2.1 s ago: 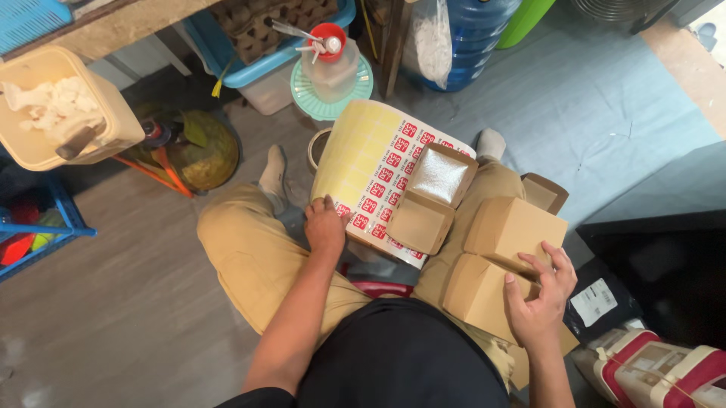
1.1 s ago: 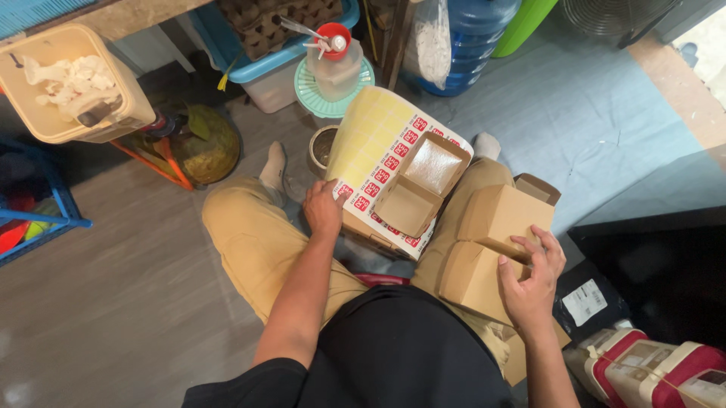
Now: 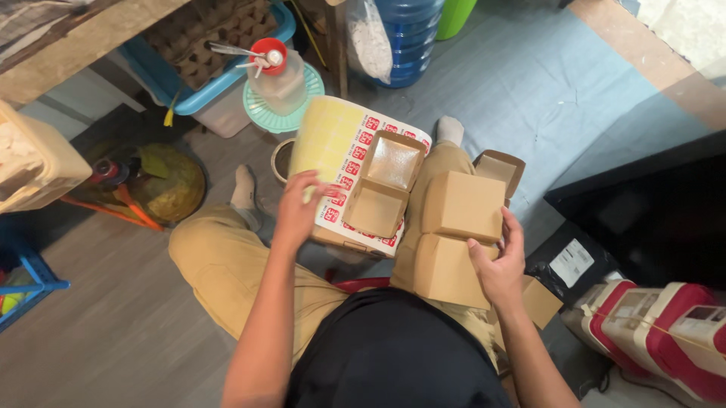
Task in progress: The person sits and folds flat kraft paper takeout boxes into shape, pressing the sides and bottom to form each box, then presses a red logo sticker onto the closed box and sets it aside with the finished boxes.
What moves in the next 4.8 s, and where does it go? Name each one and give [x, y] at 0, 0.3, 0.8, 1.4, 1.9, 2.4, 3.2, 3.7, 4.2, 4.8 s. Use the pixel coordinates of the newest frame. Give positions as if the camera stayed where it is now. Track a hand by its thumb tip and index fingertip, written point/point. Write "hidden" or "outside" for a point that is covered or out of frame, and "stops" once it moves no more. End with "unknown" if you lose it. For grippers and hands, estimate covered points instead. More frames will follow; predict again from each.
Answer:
stack of kraft takeout boxes: [459, 238] [474, 230] [481, 238] [472, 256] [426, 249] [407, 289] [419, 281] [439, 276] [449, 273] [442, 274]
red logo sticker: [322, 192] [480, 195] [496, 200] [481, 216] hidden hidden hidden hidden hidden hidden
left hand: [323, 186]/[318, 183] [482, 186]/[477, 180] [499, 192]/[511, 163] [454, 349]/[481, 268] [411, 299]/[388, 218] [377, 305]/[379, 237] [389, 292]/[391, 231] [410, 292]/[409, 226] [425, 306]/[419, 228] [415, 285]/[411, 224]
right hand: [472, 241]/[502, 209] [483, 231]/[514, 197] [490, 238]/[523, 205] [509, 264]/[501, 246] [456, 322]/[458, 280] [410, 310]/[407, 296] [426, 299]/[423, 281] [443, 300]/[443, 286] [444, 302]/[456, 273] [452, 297]/[450, 279]

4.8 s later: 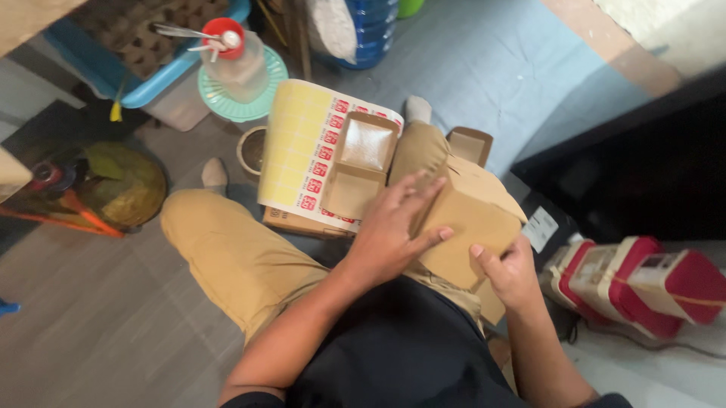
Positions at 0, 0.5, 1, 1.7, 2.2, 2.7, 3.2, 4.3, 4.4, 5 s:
stack of kraft takeout boxes: [467, 224] [474, 213] [481, 209] [487, 216] [492, 221] [559, 218] [557, 201] [536, 212] [537, 211] [526, 196]
kraft clamshell box: hidden hidden hidden [417, 182] [405, 176] [381, 144] [376, 151] [367, 167] [367, 167] [345, 185]
left hand: [450, 235]/[439, 179] [456, 246]/[444, 174] [462, 248]/[457, 175] [424, 195]/[425, 143] [386, 166]/[387, 134] [362, 164]/[353, 176] [396, 186]/[400, 184] [424, 181]/[408, 150] [428, 176]/[413, 144] [397, 166]/[393, 159]
right hand: [475, 247]/[469, 232] [470, 236]/[468, 219] [478, 234]/[479, 203] [480, 236]/[485, 213] [490, 270]/[488, 254] [597, 269]/[601, 226] [593, 237]/[596, 201] [558, 238]/[559, 204] [560, 236]/[561, 201] [546, 219]/[545, 188]

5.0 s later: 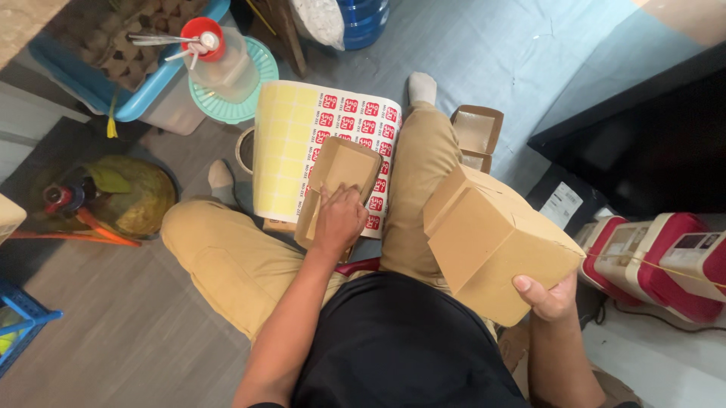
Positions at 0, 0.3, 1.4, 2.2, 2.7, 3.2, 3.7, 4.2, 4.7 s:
stack of kraft takeout boxes: [499, 246] [498, 251] [508, 219] [461, 110] [449, 137] [459, 180] [470, 190] [479, 186] [432, 201]
yellow sheet of red logo stickers: [320, 154] [320, 154] [325, 165] [329, 135] [317, 143] [324, 166] stops
kraft clamshell box: [338, 193] [334, 204] [349, 181] stops
red logo sticker: [328, 101] [328, 101] [328, 101] [328, 101] [271, 55] [358, 142] [408, 168] [399, 169] [390, 171]
left hand: [361, 202]/[357, 192] [377, 221]/[366, 195] [309, 193]/[287, 182] [273, 44]/[262, 31] [268, 50]/[267, 49] [349, 127]/[354, 129] [403, 154]/[403, 160] [420, 193]/[414, 148] [380, 211]/[381, 176]
right hand: [522, 278]/[523, 235] [520, 285]/[519, 243] [537, 246]/[534, 218] [485, 125]/[487, 107] [478, 146]/[478, 127] [520, 191]/[494, 162] [530, 202]/[507, 175] [533, 197]/[509, 170] [469, 213]/[458, 186]

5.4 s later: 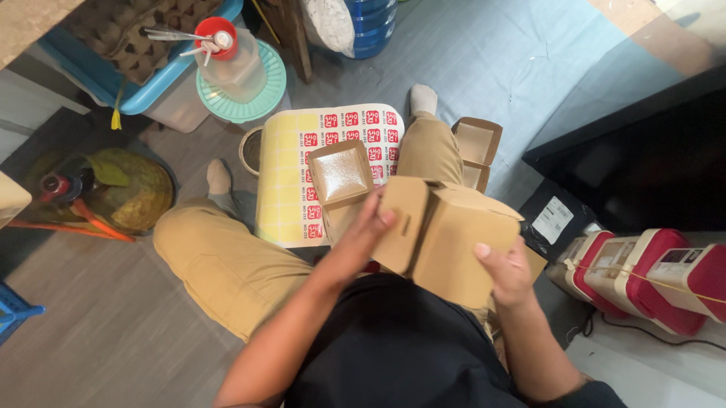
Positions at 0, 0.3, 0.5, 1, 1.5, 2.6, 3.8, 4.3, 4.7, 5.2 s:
stack of kraft takeout boxes: [467, 244] [509, 232] [516, 224] [519, 217] [524, 216] [523, 196] [521, 201] [522, 185] [512, 168] [503, 167]
yellow sheet of red logo stickers: [324, 175] [324, 175] [324, 175] [324, 175] [324, 175] [324, 175] [347, 146] [346, 128] [346, 102] [336, 104]
kraft clamshell box: [400, 224] [342, 183] [329, 168] [349, 176] [354, 185] [372, 189] stops
red logo sticker: hidden hidden hidden hidden [324, 120] [324, 120] [324, 120] [324, 120] [324, 120] [322, 102]
left hand: [391, 212]/[395, 185] [293, 195]/[319, 176] [318, 211]/[321, 200] [366, 248]/[369, 213] [400, 222]/[384, 181] [375, 137]/[372, 136] [343, 138]/[338, 137] [334, 95]/[317, 74] [329, 67]/[317, 46] [320, 68]/[313, 55]
right hand: [480, 249]/[467, 227] [574, 241]/[556, 211] [584, 229]/[564, 208] [580, 219]/[563, 198] [584, 219]/[563, 196] [577, 199]/[556, 175] [584, 204]/[561, 181] [589, 187]/[567, 167] [575, 160]/[549, 152] [561, 161]/[533, 153]

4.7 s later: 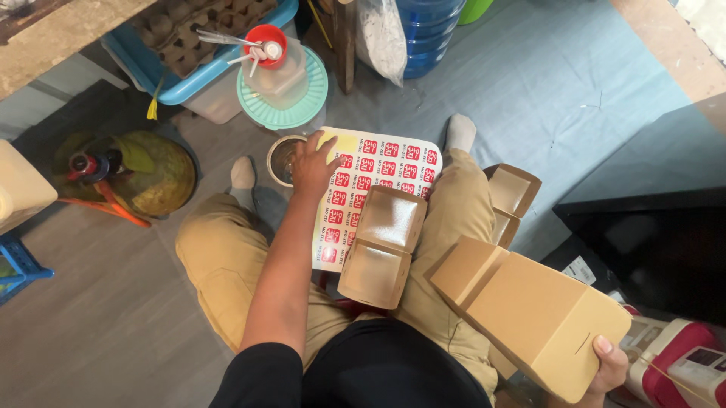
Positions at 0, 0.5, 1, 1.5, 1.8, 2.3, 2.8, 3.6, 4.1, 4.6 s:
stack of kraft takeout boxes: [528, 317] [518, 307] [518, 320] [520, 359] [526, 369] [536, 360] [537, 369] outside outside outside
yellow sheet of red logo stickers: [357, 198] [350, 200] [349, 204] [343, 211] stops
kraft clamshell box: hidden hidden hidden hidden hidden hidden hidden hidden [378, 311] [374, 277]
red logo sticker: [345, 161] [339, 163] [340, 168] [357, 193] [450, 288] [466, 291] [467, 292] hidden hidden hidden
left hand: [345, 158]/[336, 134] [335, 159]/[330, 144] [332, 167]/[331, 166] [341, 215]/[347, 205] [439, 307]/[439, 309] [469, 312]/[464, 305] [457, 399]/[466, 321] outside/[436, 385] [363, 393]/[374, 332] [344, 375]/[332, 327]
right hand: [604, 341]/[574, 311] [587, 329]/[555, 301] [590, 349]/[564, 317] [601, 398]/[575, 356] outside/[590, 371] outside/[601, 370] outside/[585, 367] outside/[453, 396] outside/[500, 405] outside

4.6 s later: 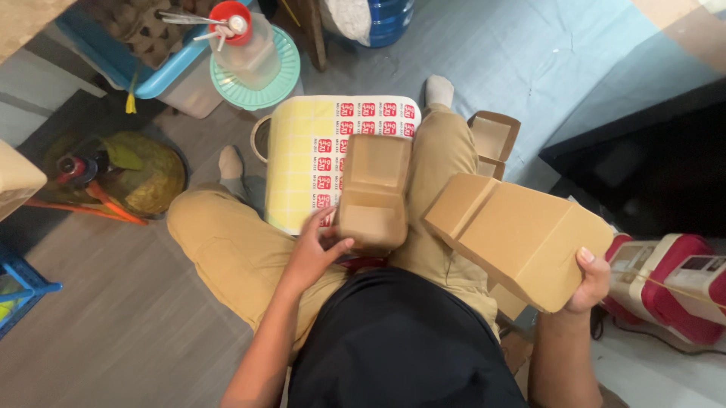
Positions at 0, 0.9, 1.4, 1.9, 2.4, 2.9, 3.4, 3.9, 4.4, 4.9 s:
stack of kraft takeout boxes: [517, 240] [521, 238] [524, 229] [524, 200] [512, 183] [504, 188] [525, 212] [539, 221] [533, 224] [462, 237]
yellow sheet of red logo stickers: [337, 165] [337, 165] [337, 165] [346, 142] [345, 134] [336, 136] [338, 156] stops
red logo sticker: [323, 145] [323, 145] [323, 145] [323, 145] [323, 145] [319, 107] [418, 171] [477, 190] [471, 192] hidden
left hand: [350, 241]/[332, 207] [397, 219]/[395, 189] [423, 171]/[411, 126] [346, 121]/[317, 89] [322, 96]/[312, 84] [316, 109]/[314, 109] [405, 158]/[410, 163] [477, 181]/[470, 183] [475, 231]/[479, 177] [451, 257]/[438, 186]
right hand: [589, 252]/[564, 226] [586, 250]/[559, 221] [580, 244]/[560, 213] [586, 210]/[560, 186] [573, 188]/[549, 167] [565, 195]/[541, 173] [607, 228]/[575, 195] [619, 240]/[595, 211] [607, 237]/[579, 205] [474, 255]/[466, 218]

